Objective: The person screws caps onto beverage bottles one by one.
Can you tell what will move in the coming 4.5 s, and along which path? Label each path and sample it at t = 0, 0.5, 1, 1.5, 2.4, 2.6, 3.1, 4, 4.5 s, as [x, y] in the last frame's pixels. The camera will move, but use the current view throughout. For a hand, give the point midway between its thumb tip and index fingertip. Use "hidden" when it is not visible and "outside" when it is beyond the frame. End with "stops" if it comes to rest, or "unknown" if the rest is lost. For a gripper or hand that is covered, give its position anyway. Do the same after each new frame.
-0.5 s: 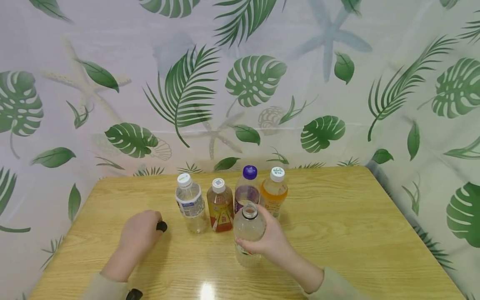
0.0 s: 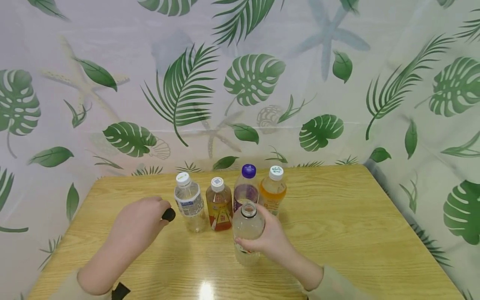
black bottle cap: [169, 214] [202, 201] [237, 197] [249, 205] stops
left hand: [181, 217] [210, 203] [238, 195] [250, 200] [260, 203] stops

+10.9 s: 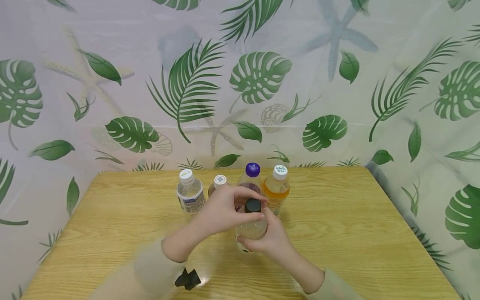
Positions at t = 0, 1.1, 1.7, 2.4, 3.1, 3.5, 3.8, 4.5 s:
black bottle cap: [253, 206] [253, 207] [254, 207] [253, 208] [253, 208] [253, 208] [253, 208] [262, 211]
left hand: [271, 206] [271, 205] [269, 210] [265, 203] [250, 219] [255, 223] [255, 222] [264, 224]
right hand: [251, 213] [250, 215] [252, 215] [250, 215] [251, 216] [250, 217] [251, 220] [264, 227]

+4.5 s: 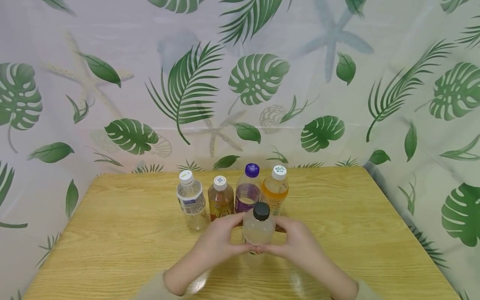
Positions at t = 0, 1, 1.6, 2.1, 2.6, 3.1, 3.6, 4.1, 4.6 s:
black bottle cap: [261, 211] [312, 197] [317, 181] [312, 173] [310, 171] stops
bottle of cloudy white drink: [257, 234] [302, 221] [307, 205] [304, 198] stops
left hand: [264, 224] [293, 214] [297, 213] [299, 212] [299, 209] [298, 210] [283, 223] [244, 232] [212, 226]
right hand: [264, 227] [305, 218] [309, 202] [308, 195] [306, 192] [306, 192] [308, 204] [314, 214] [320, 219]

